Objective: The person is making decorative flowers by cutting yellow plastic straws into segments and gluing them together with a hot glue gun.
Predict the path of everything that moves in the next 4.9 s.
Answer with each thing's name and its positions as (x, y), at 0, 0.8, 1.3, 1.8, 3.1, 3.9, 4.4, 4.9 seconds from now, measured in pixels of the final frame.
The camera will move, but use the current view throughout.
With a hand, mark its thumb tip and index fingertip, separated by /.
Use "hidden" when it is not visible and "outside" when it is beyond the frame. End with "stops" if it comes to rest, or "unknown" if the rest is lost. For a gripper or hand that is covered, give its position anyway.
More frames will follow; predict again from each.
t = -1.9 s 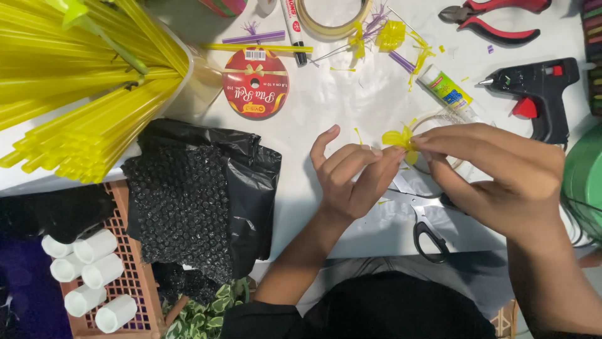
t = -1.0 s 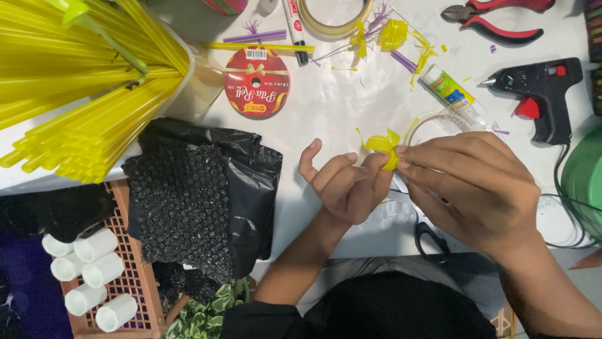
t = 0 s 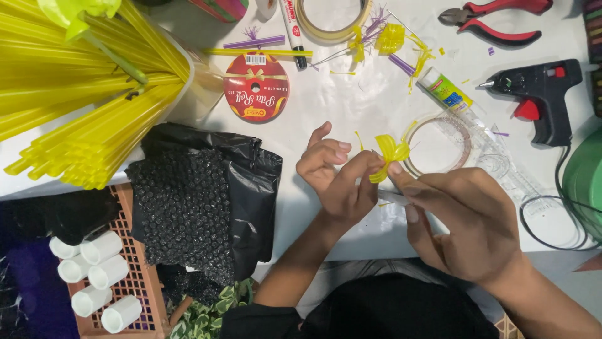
yellow straw flower: (389, 156) (399, 181) (398, 180) (400, 193) (395, 178) (396, 179) (393, 162) (385, 156)
left hand: (369, 157)/(379, 162) (392, 175)/(408, 159) (393, 175)/(406, 162) (393, 192)/(402, 178) (385, 173)/(391, 169) (387, 174)/(392, 168) (382, 162)/(390, 151) (380, 165)/(374, 144)
right hand: (415, 204)/(404, 188) (410, 175)/(419, 178) (411, 215)/(406, 178) (395, 232)/(407, 201) (401, 211)/(402, 182) (402, 222)/(399, 192) (464, 152)/(473, 144) (551, 122)/(590, 108)

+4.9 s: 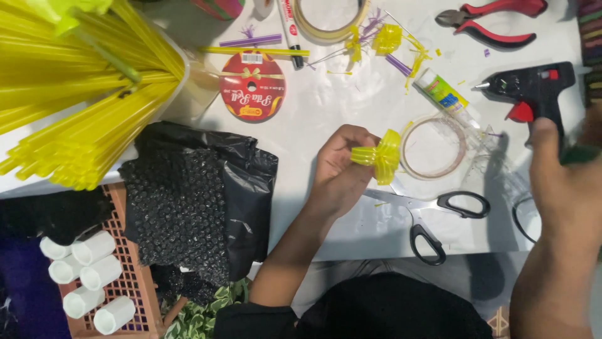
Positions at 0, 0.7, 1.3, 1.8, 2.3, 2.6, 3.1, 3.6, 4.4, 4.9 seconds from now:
yellow straw flower: (381, 156) (385, 144) (375, 143) (372, 145) (382, 164) (382, 163) (381, 157) stops
black hot glue gun: (534, 90) (549, 90) (532, 117) (503, 141) (495, 145) (487, 146) stops
left hand: (376, 164)/(370, 144) (378, 153)/(374, 142) (369, 154)/(359, 166) (375, 159)/(352, 175) (394, 178)/(359, 187) (392, 175)/(361, 185) (388, 170)/(358, 187) (386, 170)/(368, 174) (383, 170)/(363, 170) (382, 169)/(364, 171)
right hand: (544, 123)/(582, 108) (521, 121)/(574, 103) (512, 155)/(518, 192) (475, 181)/(510, 174) (459, 192)/(511, 191) (459, 190)/(499, 183) (465, 186)/(500, 178) (463, 189)/(505, 189) (467, 190)/(498, 181) (466, 193)/(497, 180)

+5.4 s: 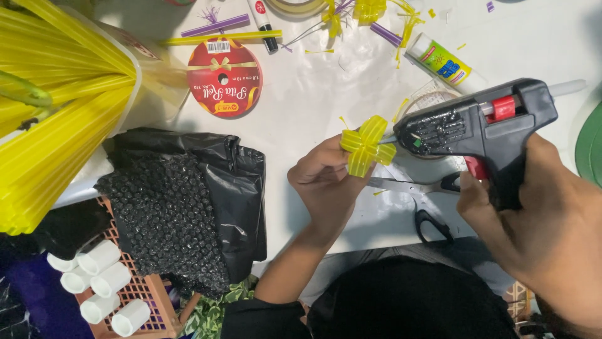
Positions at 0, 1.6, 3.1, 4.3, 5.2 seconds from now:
yellow straw flower: (368, 146) (370, 147) (379, 145) (385, 148) (385, 149)
black hot glue gun: (486, 130) (491, 128) (545, 62) stops
left hand: (375, 163)/(355, 168) (378, 167)/(354, 170) (377, 160)/(368, 156) (386, 159)/(368, 169) (388, 160)/(369, 167)
right hand: (468, 178)/(514, 170) (458, 182)/(516, 161) (475, 144)/(507, 117) (398, 165)/(402, 130) (404, 155)/(404, 142)

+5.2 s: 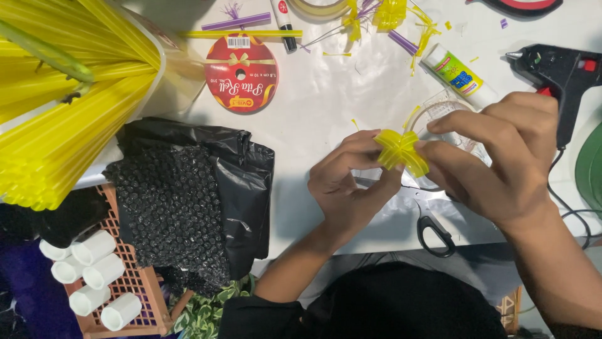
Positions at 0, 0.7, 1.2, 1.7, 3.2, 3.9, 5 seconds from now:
left hand: (401, 162)/(383, 167) (402, 166)/(384, 171) (406, 167)/(386, 171) (409, 168)/(386, 171) (409, 168)/(387, 171) (409, 163)/(398, 152) (400, 159)/(403, 162)
right hand: (420, 157)/(419, 145) (421, 169)/(450, 162) (424, 164)/(438, 159) (426, 175)/(431, 163) (421, 180)/(440, 171) (427, 151)/(431, 149) (439, 159)/(431, 161)

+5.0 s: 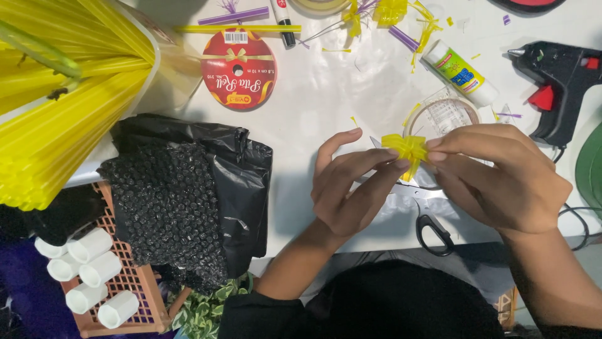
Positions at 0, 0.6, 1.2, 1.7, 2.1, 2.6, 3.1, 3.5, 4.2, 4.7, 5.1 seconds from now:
left hand: (399, 158)/(402, 160) (394, 159)/(400, 160) (400, 163)/(403, 164) (402, 163)/(403, 164) (402, 161)/(402, 164) (402, 163)/(402, 165) (401, 164)/(403, 163) (402, 164)/(403, 163) (400, 164)/(405, 163) (402, 166)/(405, 166) (405, 173)/(406, 168)
right hand: (438, 158)/(431, 159) (418, 169)/(425, 164) (429, 165)/(429, 172) (434, 168)/(435, 168) (428, 166)/(428, 163) (426, 163)/(428, 161) (427, 165)/(429, 164) (431, 164)/(429, 164) (429, 164)/(428, 162) (436, 169)/(426, 162) (437, 171)/(429, 167)

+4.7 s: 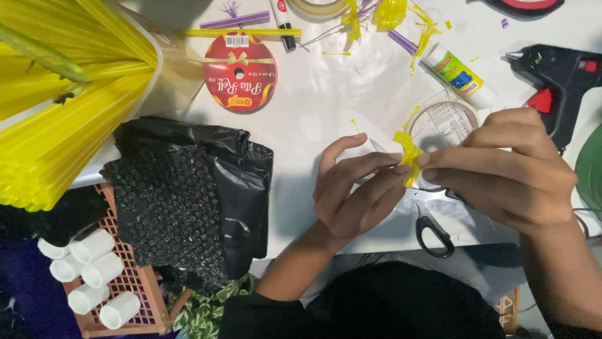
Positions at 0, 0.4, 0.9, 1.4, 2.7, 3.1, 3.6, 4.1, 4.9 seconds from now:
yellow straw flower: (410, 157) (412, 159) (413, 161) (413, 161) (419, 163) (420, 164) (423, 160) (408, 152) (431, 190)
left hand: (401, 168)/(404, 167) (403, 174)/(404, 169) (406, 172)/(406, 170) (404, 173)/(406, 171) (409, 176)/(405, 172) (411, 173)/(407, 172) (409, 168)/(410, 172) (398, 161)/(397, 166) (416, 190)/(412, 205)
right hand: (434, 170)/(424, 163) (435, 173)/(427, 169) (434, 171)/(429, 173) (437, 175)/(429, 173) (420, 192)/(442, 162) (421, 184)/(435, 158) (512, 223)/(541, 173) (502, 200)/(491, 192) (432, 197)/(420, 175)

